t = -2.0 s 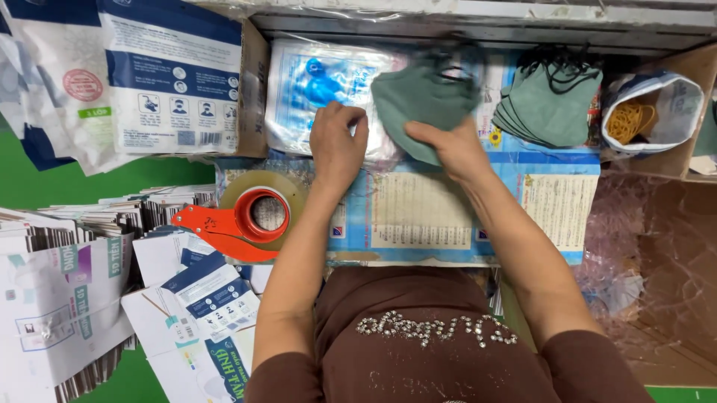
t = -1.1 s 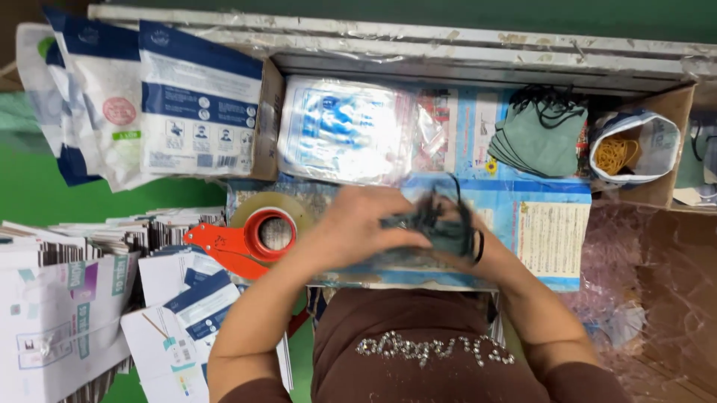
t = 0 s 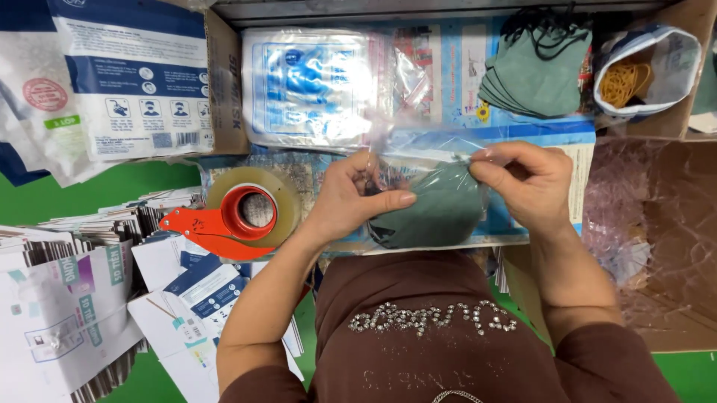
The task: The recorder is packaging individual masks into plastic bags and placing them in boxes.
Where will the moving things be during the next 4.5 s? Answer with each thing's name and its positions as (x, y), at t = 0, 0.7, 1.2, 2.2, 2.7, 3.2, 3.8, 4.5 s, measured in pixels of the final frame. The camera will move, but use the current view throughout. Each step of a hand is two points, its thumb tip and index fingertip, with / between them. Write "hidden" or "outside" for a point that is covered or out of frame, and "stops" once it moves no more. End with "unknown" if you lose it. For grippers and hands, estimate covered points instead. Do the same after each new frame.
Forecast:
stack of green masks: (431, 209) (430, 256) (436, 234) (476, 260) (441, 199) outside outside hidden
clear plastic bag: (429, 193) (427, 234) (433, 216) (474, 253) (441, 196) outside outside hidden
left hand: (404, 198)/(380, 189) (414, 243)/(414, 172) (415, 207)/(429, 183) (396, 224)/(408, 231) (380, 184)/(372, 180) (435, 167)/(441, 156) (458, 179)/(462, 174) (459, 181)/(464, 177)
right hand: (482, 165)/(485, 154) (428, 183)/(425, 163) (538, 211)/(551, 198) (522, 217)/(511, 220) (525, 152)/(536, 130) (477, 132)/(480, 108) outside outside

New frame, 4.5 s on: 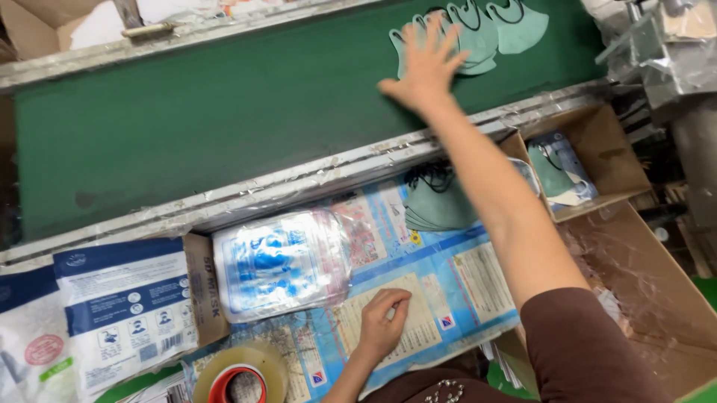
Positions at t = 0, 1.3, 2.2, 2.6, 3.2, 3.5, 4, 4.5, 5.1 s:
stack of green masks: (470, 37) (427, 336) (387, 333) (379, 255) (323, 250) (325, 252) (339, 269) (356, 314) (360, 309)
clear plastic bag: hidden hidden hidden hidden (256, 268) (254, 267) (280, 291) (365, 321) (376, 301)
left hand: (404, 301)/(406, 295) (327, 346)/(354, 296) (390, 346)/(391, 307) (315, 293)/(312, 280) (293, 261)/(286, 257) (276, 266)/(272, 264) (311, 297)/(292, 282) (367, 331)/(360, 306) (364, 311)/(354, 309)
right hand: (383, 92)/(411, 33) (412, 331)/(409, 298) (399, 332)/(385, 298) (381, 285)/(369, 272) (332, 273)/(332, 249) (339, 270)/(336, 253) (347, 289)/(345, 271) (388, 332)/(380, 306) (399, 283)/(398, 277)

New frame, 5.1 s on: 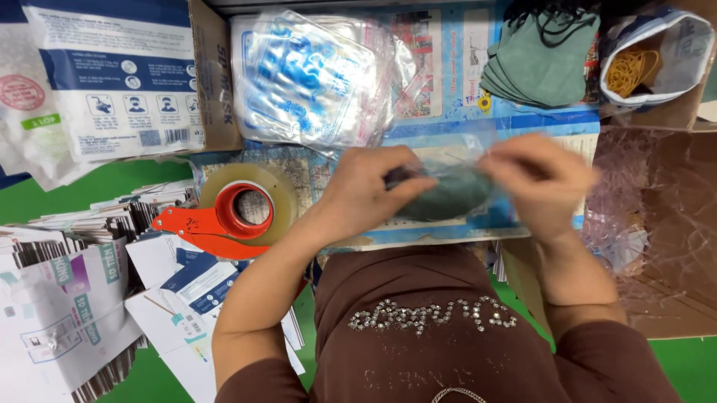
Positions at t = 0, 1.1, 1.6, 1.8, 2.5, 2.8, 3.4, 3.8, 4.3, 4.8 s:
stack of green masks: (443, 193) (451, 211) (445, 229) (442, 207) (462, 251) (467, 261) (261, 26) hidden hidden hidden
clear plastic bag: (443, 179) (441, 193) (440, 214) (438, 189) (459, 244) (463, 257) (261, 32) hidden hidden hidden
left hand: (428, 186)/(414, 178) (423, 193)/(424, 158) (427, 199)/(416, 135) (421, 195)/(427, 159) (427, 203)/(447, 191) (400, 219)/(410, 224) (258, 99)/(223, 85) (459, 178)/(463, 165) (470, 187)/(476, 180) (472, 184)/(477, 178)
right hand: (476, 167)/(480, 159) (538, 159)/(526, 158) (437, 150)/(439, 126) (655, 140)/(642, 125) (504, 211)/(500, 191) (525, 211)/(520, 213) (515, 151)/(510, 138) (507, 70)/(515, 50) outside outside

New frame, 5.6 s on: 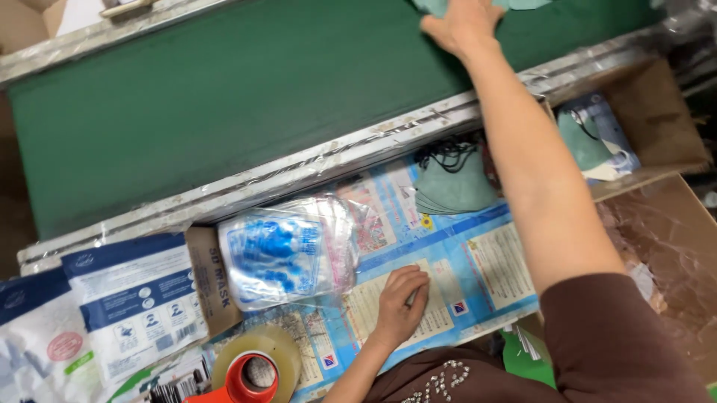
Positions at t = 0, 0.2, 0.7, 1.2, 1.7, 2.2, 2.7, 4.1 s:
stack of green masks: hidden outside (391, 260) (459, 308) (401, 314) (417, 332) (409, 236) (383, 286)
clear plastic bag: hidden hidden hidden hidden hidden hidden (265, 250) (296, 318)
left hand: (425, 286)/(425, 278) (424, 287)/(424, 281) (384, 286)/(378, 270) (310, 294)/(380, 284) (394, 319)/(385, 281) (409, 334)/(408, 301) (303, 309)/(304, 300) (337, 312)/(307, 276)

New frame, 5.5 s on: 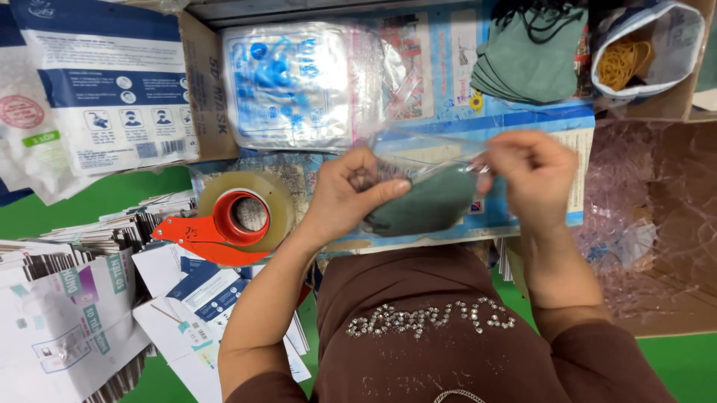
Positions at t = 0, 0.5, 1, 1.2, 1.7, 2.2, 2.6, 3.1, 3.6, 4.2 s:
stack of green masks: (426, 204) (447, 229) (449, 207) (474, 198) (522, 222) (496, 254) (497, 197) outside outside hidden
clear plastic bag: (426, 185) (442, 208) (440, 192) (463, 184) (499, 207) (485, 249) (486, 195) outside outside hidden
left hand: (402, 187)/(389, 183) (425, 190)/(422, 134) (417, 184)/(421, 147) (426, 181)/(437, 152) (441, 194)/(454, 163) (395, 218)/(408, 227) (385, 195)/(382, 189) (426, 160)/(432, 149) (438, 165)/(444, 159) (435, 161)/(440, 157)
right hand: (485, 154)/(488, 148) (437, 151)/(437, 127) (542, 157)/(551, 138) (557, 209)/(562, 202) (603, 188)/(610, 186) (517, 203)/(511, 206) (526, 145)/(536, 125) (456, 140)/(457, 123) outside outside

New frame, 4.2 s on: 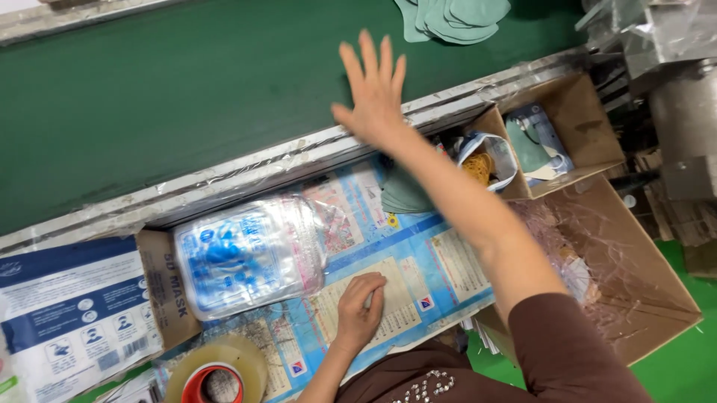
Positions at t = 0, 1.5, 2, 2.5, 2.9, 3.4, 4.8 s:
stack of green masks: (451, 18) (377, 292) (382, 318) (394, 333) (374, 312) (312, 238) (368, 325)
clear plastic bag: hidden hidden hidden hidden (242, 265) (232, 267) (374, 327)
left hand: (380, 287)/(382, 281) (365, 338)/(353, 300) (378, 330)/(366, 299) (392, 344)/(393, 304) (347, 316)/(346, 299) (258, 258)/(252, 256) (383, 311)/(373, 300)
right hand: (339, 107)/(351, 43) (401, 305)/(391, 268) (387, 307)/(378, 288) (398, 317)/(378, 284) (377, 296)/(358, 271) (312, 261)/(311, 241) (386, 312)/(381, 303)

